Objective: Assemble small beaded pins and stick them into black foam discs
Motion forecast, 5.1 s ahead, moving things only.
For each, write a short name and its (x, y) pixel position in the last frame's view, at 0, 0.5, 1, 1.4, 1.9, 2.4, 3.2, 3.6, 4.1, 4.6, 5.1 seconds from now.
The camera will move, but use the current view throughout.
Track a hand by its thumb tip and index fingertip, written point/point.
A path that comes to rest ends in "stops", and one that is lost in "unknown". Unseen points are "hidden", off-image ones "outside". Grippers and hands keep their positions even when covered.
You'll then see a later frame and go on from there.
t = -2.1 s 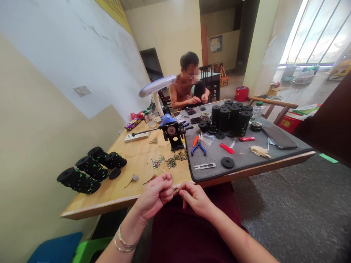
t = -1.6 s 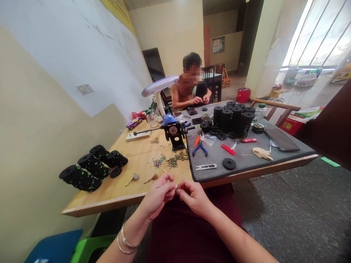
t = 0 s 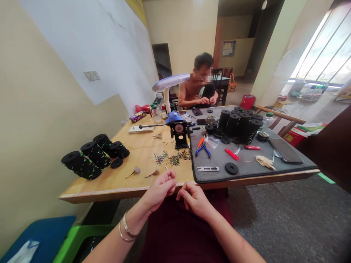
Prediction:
black foam disc: (231, 168) (231, 168) (226, 170) (195, 189) (180, 186) (181, 183) (182, 194) (170, 185) (175, 176) (179, 188) (179, 180)
left hand: (179, 181)/(174, 180) (178, 195)/(175, 195) unknown
right hand: (180, 190)/(181, 198) (222, 170)/(223, 166) (227, 168)/(230, 166) (198, 183)/(193, 180) (187, 190)/(189, 196) (186, 196)/(191, 204) (187, 184)/(192, 190) (188, 192)/(192, 197) (183, 198)/(185, 205) (184, 184)/(188, 190) (183, 192)/(184, 197)

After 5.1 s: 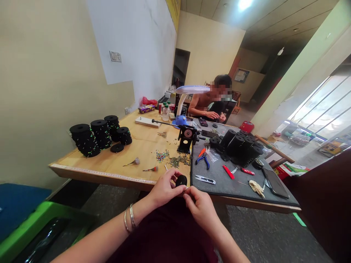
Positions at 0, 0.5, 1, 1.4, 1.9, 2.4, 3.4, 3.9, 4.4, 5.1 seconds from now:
black foam disc: (182, 182) (180, 202) (182, 199) (182, 200) (181, 201) (182, 202) (183, 205) (185, 205) (184, 205) (182, 204)
left hand: (184, 186)/(182, 177) (185, 195)/(180, 202) (179, 195)/(182, 195) (188, 201)/(183, 200) (182, 197)/(182, 194) (185, 198)/(184, 196) (183, 201)/(187, 195) (185, 202)/(188, 191) (185, 205)/(189, 198) (185, 203)/(186, 199)
right hand: (184, 195)/(184, 200) (187, 198)/(188, 201) (186, 200)/(185, 199) (186, 204)/(183, 203) (192, 199)/(191, 203) (187, 203)/(183, 202) (193, 201)/(191, 207) (189, 202)/(186, 203) (187, 201)/(185, 204) (186, 201)/(184, 204)

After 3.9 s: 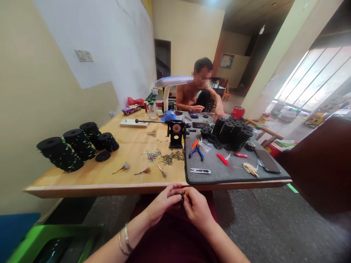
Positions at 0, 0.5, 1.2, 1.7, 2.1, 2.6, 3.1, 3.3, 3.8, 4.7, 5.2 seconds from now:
black foam disc: (181, 200) (179, 201) (178, 200) (177, 199) (160, 203) (150, 204) (153, 205) (150, 205) (146, 204) (146, 202) (144, 197)
left hand: (180, 198)/(183, 186) (181, 200)/(184, 193) (181, 198)/(182, 194) (175, 198)/(175, 195) (160, 199)/(159, 197) (149, 199)/(149, 199) (152, 201)/(152, 200) (149, 201)/(149, 200) (145, 199)/(145, 199) (144, 198)/(144, 197) (142, 196)/(141, 195)
right hand: (184, 197)/(181, 198) (182, 196)/(180, 199) (181, 196)/(179, 199) (188, 183)/(188, 187) (179, 180)/(177, 179) (175, 164)/(173, 165) (171, 163)/(170, 164) (158, 163)/(158, 164) (156, 159)/(156, 159) (156, 159)/(155, 159) (158, 162)/(159, 165)

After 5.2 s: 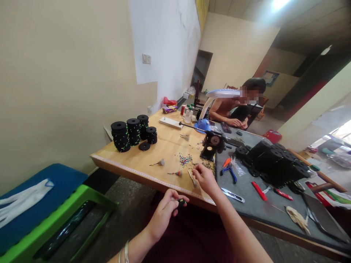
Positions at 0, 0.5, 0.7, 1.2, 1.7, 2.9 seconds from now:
black foam disc: (180, 204) (186, 207) (187, 207) (186, 208) stops
left hand: (178, 201)/(178, 200) (186, 207)/(189, 202) (187, 208)/(190, 203) (188, 207)/(189, 204) (187, 209)/(189, 205) (187, 210)/(187, 204)
right hand: (193, 171)/(193, 173) (193, 202)/(192, 206) stops

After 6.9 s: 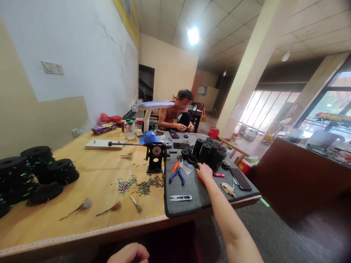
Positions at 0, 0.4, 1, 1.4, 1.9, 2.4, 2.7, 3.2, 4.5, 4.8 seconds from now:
black foam disc: (197, 166) (198, 170) (179, 217) (193, 204) (201, 196) (202, 190) stops
wire threader with orange beads: (113, 208) (113, 208) (113, 208) (113, 208) (113, 208) (113, 208) (113, 208) (113, 208) (117, 217) (131, 249)
right hand: (197, 169)/(198, 165) (196, 171)/(198, 171) (181, 226)/(182, 222) (192, 210)/(194, 208) (198, 199)/(202, 196) (202, 189)/(203, 192) (205, 188)/(207, 193) (147, 221)/(147, 208) (145, 233)/(148, 241) (139, 241)/(144, 249)

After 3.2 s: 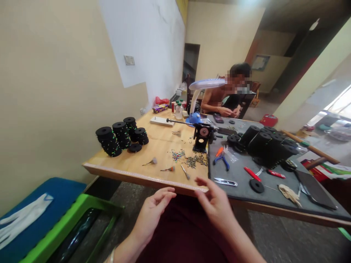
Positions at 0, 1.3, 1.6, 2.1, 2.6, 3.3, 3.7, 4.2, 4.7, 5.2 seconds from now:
wire threader with orange beads: (169, 169) (174, 178) (183, 204) (186, 207) (182, 206) (180, 205) (180, 205) (181, 207) stops
left hand: (172, 194)/(175, 195) (179, 183)/(179, 178) (190, 210)/(188, 208) (194, 211)/(191, 212) (192, 208)/(188, 211) (189, 206)/(184, 210) (190, 207)/(186, 210) (191, 209)/(188, 214) (189, 212)/(188, 214) (190, 214)/(190, 215)
right hand: (200, 191)/(199, 180) (196, 199)/(197, 205) (192, 202)/(194, 209) (190, 203)/(192, 209) (190, 203)/(193, 210) (188, 208)/(189, 218) (188, 208)/(190, 217) (191, 204)/(193, 210) (193, 204)/(195, 210) (195, 203)/(198, 209)

